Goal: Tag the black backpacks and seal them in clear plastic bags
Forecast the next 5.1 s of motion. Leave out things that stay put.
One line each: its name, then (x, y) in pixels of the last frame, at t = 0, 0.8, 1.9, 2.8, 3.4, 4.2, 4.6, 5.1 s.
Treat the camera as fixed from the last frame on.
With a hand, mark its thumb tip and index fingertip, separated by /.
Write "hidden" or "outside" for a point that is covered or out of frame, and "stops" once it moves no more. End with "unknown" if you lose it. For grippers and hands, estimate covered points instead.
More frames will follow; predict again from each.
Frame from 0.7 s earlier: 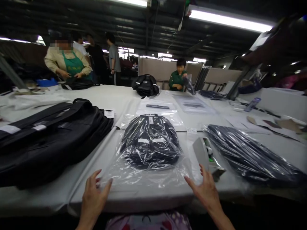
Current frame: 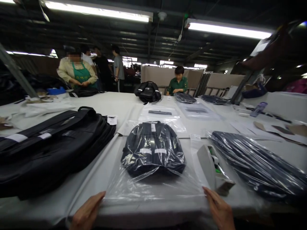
left hand: (98, 205)/(105, 195) (141, 177)/(149, 174) (146, 190)/(153, 186) (147, 185)/(148, 186) (142, 184)/(147, 185) (128, 223)/(141, 191) (139, 204)/(141, 183) (137, 189)/(141, 187)
right hand: (205, 196)/(203, 190) (178, 178)/(172, 170) (174, 186)/(168, 182) (174, 185)/(172, 187) (173, 179)/(167, 175) (173, 178)/(168, 171) stops

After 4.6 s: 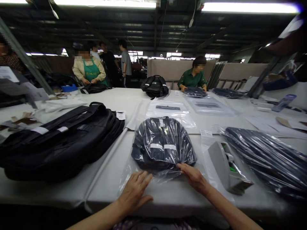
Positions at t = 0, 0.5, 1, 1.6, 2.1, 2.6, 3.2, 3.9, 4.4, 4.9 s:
left hand: (150, 195)/(151, 176) (147, 181)/(151, 179) (149, 160)/(148, 167) (149, 151)/(147, 159) (148, 147)/(151, 144) (175, 169)/(175, 158) (173, 162)/(175, 156) (172, 161)/(174, 155) (172, 163)/(176, 156) (142, 181)/(144, 157)
right hand: (183, 172)/(178, 165) (183, 172)/(178, 165) (184, 165)/(179, 164) (178, 152)/(178, 160) (177, 153)/(179, 161) (176, 155)/(181, 161) (205, 176)/(197, 167) (210, 154)/(207, 146) (173, 151)/(171, 152) (167, 160)/(165, 151)

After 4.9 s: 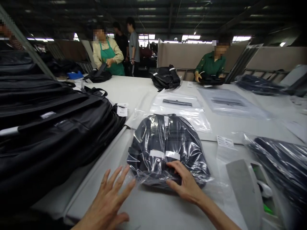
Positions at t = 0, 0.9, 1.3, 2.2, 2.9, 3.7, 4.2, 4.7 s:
black backpack in clear plastic bag: (166, 151) (164, 151) (164, 149) (164, 150) (165, 150) (161, 148) (160, 147) (165, 151)
left hand: (132, 206)/(136, 178) (120, 159)/(119, 165) (134, 197)/(137, 187) (177, 199)/(181, 178) (180, 200)/(182, 179) (171, 187)/(180, 176) (171, 187)/(180, 177) (179, 198)/(181, 179)
right hand: (169, 180)/(167, 166) (168, 170)/(171, 175) (168, 169)/(170, 175) (181, 158)/(179, 155) (188, 185)/(182, 177) (295, 224)/(285, 225) outside (211, 197)/(206, 202)

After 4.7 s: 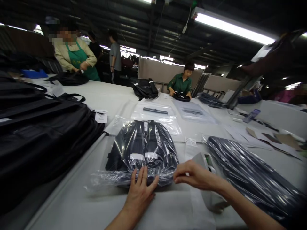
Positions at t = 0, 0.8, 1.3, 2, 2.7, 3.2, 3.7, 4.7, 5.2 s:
left hand: (157, 195)/(158, 176) (155, 189)/(157, 175) (155, 190)/(158, 175) (142, 190)/(146, 181) (109, 174)/(105, 176) (104, 184)/(113, 175) (122, 190)/(127, 174) (126, 183)/(130, 170) (124, 186)/(130, 171)
right hand: (176, 178)/(174, 184) (154, 170)/(154, 172) (150, 155)/(154, 153) (140, 173)/(139, 174) (132, 173)/(137, 170) (131, 172)/(137, 170) (132, 170)/(136, 170) (221, 185)/(219, 192) unknown

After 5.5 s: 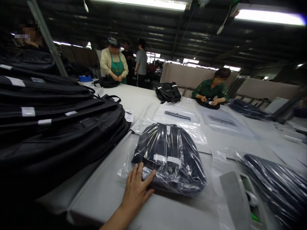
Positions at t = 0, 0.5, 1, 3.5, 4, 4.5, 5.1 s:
black backpack in clear plastic bag: (168, 158) (164, 158) (163, 158) (160, 136) (156, 153) (152, 175) (161, 174)
left hand: (146, 187)/(154, 172) (150, 189)/(154, 172) (151, 188)/(152, 172) (149, 130)/(149, 125) unknown

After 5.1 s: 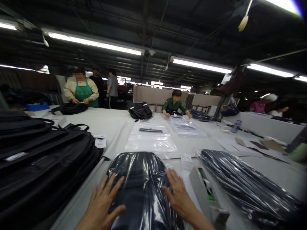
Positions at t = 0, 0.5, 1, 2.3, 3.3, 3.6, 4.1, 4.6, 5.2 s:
black backpack in clear plastic bag: (139, 195) (153, 150) (153, 150) (153, 150) (153, 150) (153, 150) (153, 150) (153, 150) hidden
strip of white barcode stickers: (186, 158) (186, 158) hidden (188, 152) (189, 159) (191, 157) (190, 157) (188, 152) (186, 152)
right hand: (165, 190)/(166, 173) (180, 165)/(179, 162) unknown

